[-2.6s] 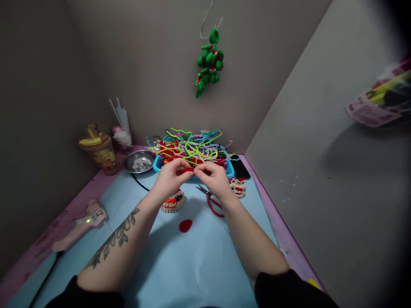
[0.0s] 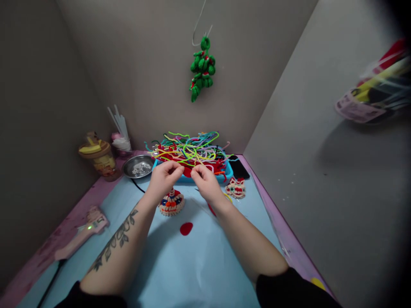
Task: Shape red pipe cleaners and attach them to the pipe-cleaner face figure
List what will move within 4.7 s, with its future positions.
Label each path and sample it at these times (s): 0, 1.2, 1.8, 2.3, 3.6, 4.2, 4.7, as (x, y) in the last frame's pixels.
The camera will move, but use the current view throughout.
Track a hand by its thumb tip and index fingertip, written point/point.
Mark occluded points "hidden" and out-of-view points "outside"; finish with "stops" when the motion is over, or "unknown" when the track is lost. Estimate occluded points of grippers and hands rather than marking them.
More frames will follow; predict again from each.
red pipe-cleaner teardrop: (187, 171) (196, 174) (204, 168) (200, 220) (199, 225) (203, 216) (182, 214)
left hand: (184, 167)/(182, 173) (194, 177)/(194, 180) (197, 185)/(196, 182) (190, 230)/(190, 223) (189, 229)/(189, 216) (188, 226)/(191, 221) (186, 219)/(181, 216)
right hand: (191, 171)/(193, 176) (198, 168)/(200, 173) (206, 162)/(208, 165) (200, 215)/(200, 212) (200, 221)/(200, 215) (205, 212)/(201, 208) (187, 210)/(184, 203)

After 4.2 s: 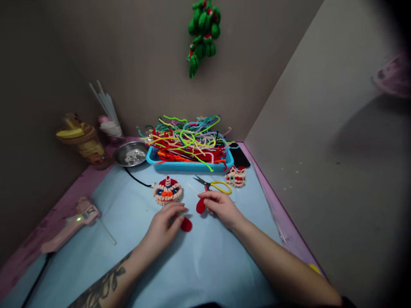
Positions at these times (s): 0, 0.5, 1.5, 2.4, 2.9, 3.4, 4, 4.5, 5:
red pipe-cleaner teardrop: (201, 206) (180, 207) (136, 151) stops
long red pipe cleaner: hidden hidden hidden (208, 147) (233, 156) (310, 104) (190, 147) (192, 155) (198, 153)
left hand: (185, 217)/(188, 211) (183, 210)/(178, 207) (131, 156)/(131, 156) (195, 168)/(200, 154) (198, 158)/(202, 157) (197, 155)/(202, 151) (188, 152)/(193, 149) (189, 155)/(191, 157) (194, 157)/(198, 157)
right hand: (203, 202)/(198, 197) (184, 201)/(180, 193) (197, 194)/(192, 194) (214, 148)/(213, 152) (250, 149)/(250, 153) (367, 139)/(363, 142) (204, 140)/(202, 142) (195, 153)/(192, 155) (201, 144)/(204, 148)

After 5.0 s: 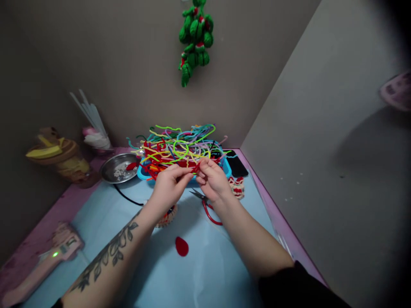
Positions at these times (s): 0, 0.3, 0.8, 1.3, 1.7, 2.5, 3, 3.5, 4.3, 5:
left hand: (191, 174)/(195, 173) (193, 175)/(196, 172) (191, 172)/(193, 174) (190, 172)/(193, 171) (192, 176)/(195, 175) (183, 170)/(184, 176) (188, 180)/(188, 186) (188, 176)/(190, 176) (190, 179)/(191, 177) (194, 178)/(198, 173)
right hand: (198, 161)/(201, 164) (198, 160)/(201, 165) (194, 164)/(194, 166) (195, 166)/(199, 166) (194, 165)/(200, 167) (203, 162)/(199, 162) (194, 173)/(194, 171) (198, 167)/(198, 167) (195, 177)/(193, 179) (200, 165)/(205, 166)

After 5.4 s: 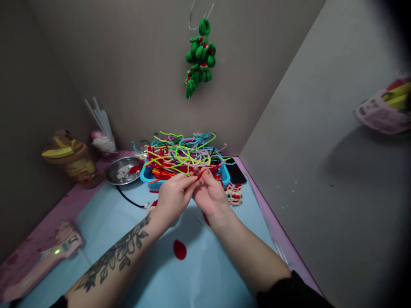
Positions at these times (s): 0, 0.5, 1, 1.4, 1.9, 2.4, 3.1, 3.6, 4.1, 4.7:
long red pipe cleaner: (199, 175) (199, 174) (196, 171) (199, 175) (192, 181) (197, 177) (201, 176) (196, 181) (197, 180) (199, 179)
left hand: (196, 183)/(199, 180) (197, 182)/(201, 181) (192, 178)/(193, 184) (193, 182)/(194, 187) (188, 186)/(187, 191) (193, 181)/(197, 178) (199, 184)/(201, 180) (193, 185)/(194, 189) (193, 184)/(194, 184) (197, 183)/(194, 190)
right hand: (199, 170)/(204, 172) (200, 170)/(204, 172) (206, 168)/(203, 165) (205, 171)/(202, 169) (193, 185)/(188, 184) (201, 176)/(201, 180) (204, 171)/(205, 172) (199, 177)/(200, 181) (202, 176)/(203, 181) (203, 175)/(202, 174)

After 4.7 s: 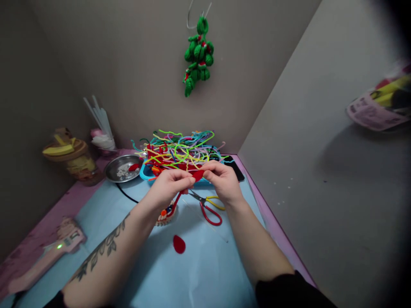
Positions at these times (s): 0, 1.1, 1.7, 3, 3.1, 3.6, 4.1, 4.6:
left hand: (195, 180)/(192, 187) (190, 183)/(191, 187) (190, 181)/(191, 180) (191, 178)/(189, 180) (192, 179)/(191, 179) (192, 178)/(194, 175) (193, 177)/(197, 174) (190, 178)/(190, 180)
right hand: (202, 171)/(200, 171) (196, 183)/(191, 176) (198, 177)/(195, 180) (195, 176)/(191, 175) (197, 175)/(194, 176) (203, 171)/(201, 173) (201, 172)/(199, 175) (195, 176)/(191, 168)

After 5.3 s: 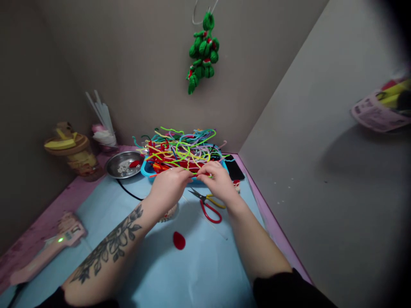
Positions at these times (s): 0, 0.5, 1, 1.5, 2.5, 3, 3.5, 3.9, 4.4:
left hand: (190, 179)/(192, 178) (197, 177)/(198, 176) (197, 175)/(199, 180) (197, 179)/(194, 186) (192, 184)/(192, 191) (193, 179)/(195, 180) (198, 177)/(199, 179) (200, 176)/(198, 176) (196, 178)/(196, 182)
right hand: (198, 175)/(197, 178) (203, 165)/(206, 168) (204, 166)/(205, 170) (205, 170)/(203, 169) (197, 184)/(194, 175) (201, 177)/(200, 182) (206, 171)/(206, 177) (203, 170)/(204, 174) (197, 175)/(195, 174)

